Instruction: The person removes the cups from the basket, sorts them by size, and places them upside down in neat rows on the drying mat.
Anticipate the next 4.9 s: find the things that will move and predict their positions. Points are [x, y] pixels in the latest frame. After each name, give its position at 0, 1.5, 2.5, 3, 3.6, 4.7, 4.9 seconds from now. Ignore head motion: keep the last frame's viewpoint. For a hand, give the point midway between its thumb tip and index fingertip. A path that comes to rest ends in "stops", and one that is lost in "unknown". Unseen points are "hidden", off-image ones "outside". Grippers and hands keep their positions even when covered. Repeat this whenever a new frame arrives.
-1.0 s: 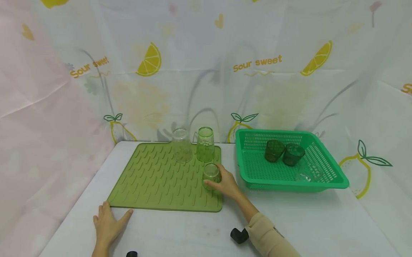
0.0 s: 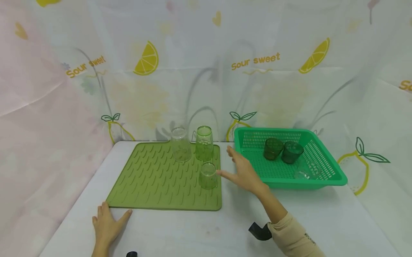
small clear glass: [307, 171] [305, 171] [304, 159] [290, 155] [271, 161] [237, 173] [233, 175]
right hand: [220, 159] [301, 163] [303, 154] [290, 152] [268, 158] [234, 172] [228, 174]

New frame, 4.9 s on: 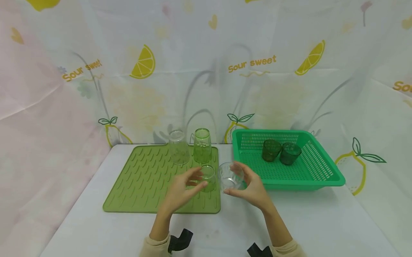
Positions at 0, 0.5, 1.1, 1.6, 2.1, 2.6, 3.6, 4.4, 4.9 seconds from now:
small clear glass: [231, 177] [221, 183] [219, 188] [223, 185] [216, 184] [213, 187] [190, 170] [182, 169] [184, 177]
left hand: [201, 176] [215, 180] [219, 183] [215, 179] [203, 179] [199, 182] [131, 206] [109, 211] [108, 211]
right hand: [226, 176] [214, 184] [210, 188] [219, 185] [225, 184] [217, 184] [192, 167] [177, 167] [178, 173]

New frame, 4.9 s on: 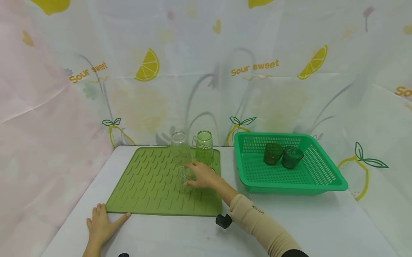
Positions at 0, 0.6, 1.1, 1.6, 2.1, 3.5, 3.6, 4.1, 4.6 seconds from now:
right hand: [180, 174] [179, 174] [180, 174] [173, 174] [179, 175] [289, 146] [292, 146] [295, 148] [292, 150]

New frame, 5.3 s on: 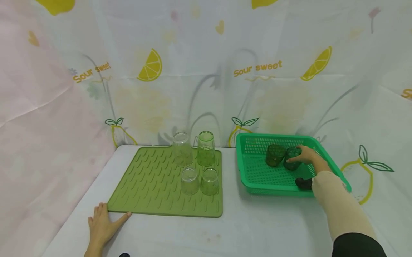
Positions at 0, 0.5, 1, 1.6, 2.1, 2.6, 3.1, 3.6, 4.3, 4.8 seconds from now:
small smoky gray glass: [293, 158] [298, 153] [296, 151] [281, 163] [260, 173] [235, 183] [225, 188] [225, 189] [222, 186] [218, 186]
left hand: [113, 210] [112, 211] [117, 202] [153, 188] [180, 183] [206, 181] [219, 185] [224, 185] [211, 180] [206, 181]
right hand: [290, 154] [297, 148] [298, 145] [281, 157] [258, 170] [231, 180] [219, 185] [216, 188] [227, 188] [227, 184]

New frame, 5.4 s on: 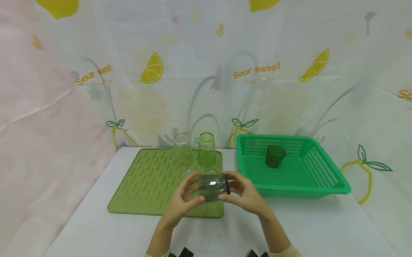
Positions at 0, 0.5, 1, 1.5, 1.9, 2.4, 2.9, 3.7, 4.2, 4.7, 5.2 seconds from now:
small smoky gray glass: [214, 187] [196, 180] [173, 172] [163, 176] [166, 184] [168, 178] [171, 182] stops
left hand: [198, 185] [147, 201] [122, 208] [115, 213] stops
right hand: [217, 185] [198, 177] [174, 167] [158, 172] [158, 179] [160, 175] [161, 178] [164, 168] [203, 149] [249, 134] [268, 139]

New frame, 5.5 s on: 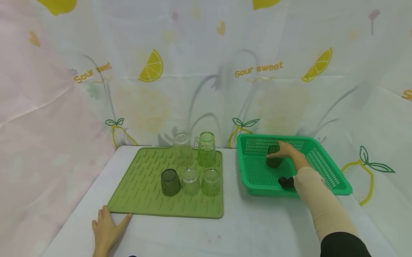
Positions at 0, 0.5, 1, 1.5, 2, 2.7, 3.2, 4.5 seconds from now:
small dark green glass: [275, 156] [275, 156] [276, 147] [276, 145] [275, 147] [265, 153] [254, 159] [225, 181]
left hand: [112, 213] [111, 213] [111, 213] [111, 212] [109, 211] [135, 188] [175, 172] [225, 177]
right hand: [270, 149] [271, 153] [273, 144] [274, 141] [273, 142] [263, 149] [251, 157] [218, 179]

